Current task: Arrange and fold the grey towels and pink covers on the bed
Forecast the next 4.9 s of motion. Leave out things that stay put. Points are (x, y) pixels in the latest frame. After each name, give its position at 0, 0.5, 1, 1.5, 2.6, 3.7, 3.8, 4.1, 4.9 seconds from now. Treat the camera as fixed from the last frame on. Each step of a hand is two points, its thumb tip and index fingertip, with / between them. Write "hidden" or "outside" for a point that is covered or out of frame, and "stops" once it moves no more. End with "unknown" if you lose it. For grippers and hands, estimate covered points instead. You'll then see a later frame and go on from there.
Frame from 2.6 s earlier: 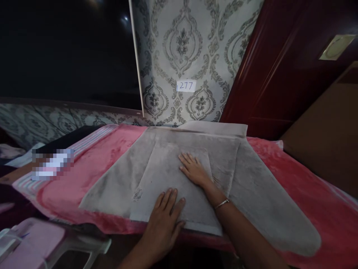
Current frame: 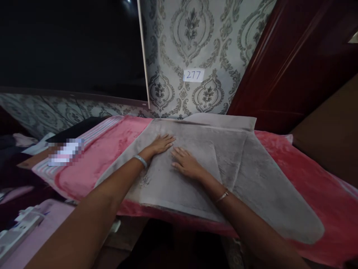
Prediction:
small folded grey towel: (180, 176) (180, 176) (184, 176) (187, 178) (187, 177) (186, 177) (183, 179) (173, 197) (151, 203)
left hand: (172, 144)/(175, 139) (171, 145)/(175, 140) (158, 163)/(157, 151) (148, 192)/(152, 186) (187, 193)/(187, 187) (185, 197)/(183, 192) (182, 199)/(179, 193) (158, 212)/(154, 203) unknown
right hand: (170, 168)/(169, 155) (162, 249)/(152, 216) (221, 202)/(225, 184) (229, 205)/(231, 188) (224, 207)/(211, 199) (215, 227)/(204, 225) (231, 229)/(218, 231) (225, 174)/(219, 166) (179, 161)/(179, 161)

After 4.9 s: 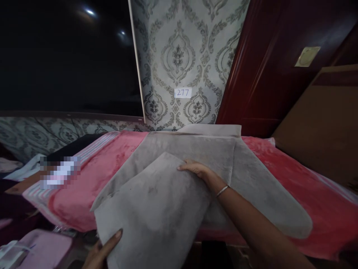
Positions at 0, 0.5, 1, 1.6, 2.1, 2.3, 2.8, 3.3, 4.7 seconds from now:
small folded grey towel: (154, 213) (178, 210) (222, 201) hidden hidden hidden hidden hidden hidden
right hand: (177, 169)/(177, 170) (229, 192)/(221, 182) outside/(310, 232) unknown

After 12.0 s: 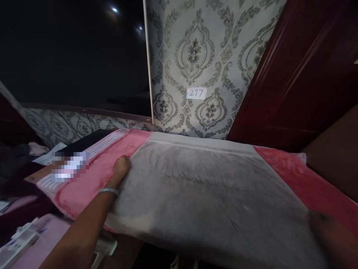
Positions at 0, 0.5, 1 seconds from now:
large grey towel: (199, 191) (190, 185) (190, 185)
left hand: (127, 158)/(128, 161) (169, 157)/(171, 150) (149, 146)/(149, 143)

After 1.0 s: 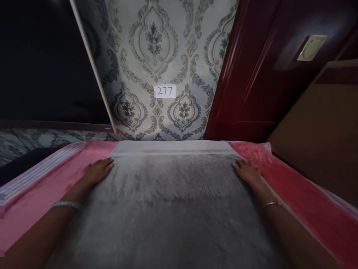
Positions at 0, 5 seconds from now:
left hand: (114, 164)/(115, 159) (110, 193)/(108, 181)
right hand: (232, 163)/(233, 160) (246, 197)/(241, 185)

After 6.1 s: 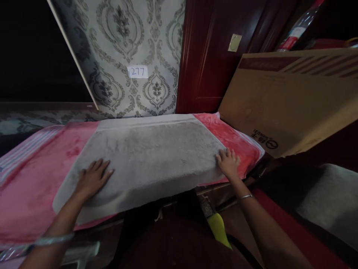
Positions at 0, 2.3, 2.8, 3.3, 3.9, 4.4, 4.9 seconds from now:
large grey towel: (152, 161) (163, 163) (169, 166) (168, 165) (153, 157) stops
left hand: (109, 169)/(108, 162) (61, 215)/(67, 224) (59, 230)/(68, 229) (57, 228)/(63, 229) (74, 184)/(72, 175) (107, 171)/(101, 163) (107, 170)/(100, 162)

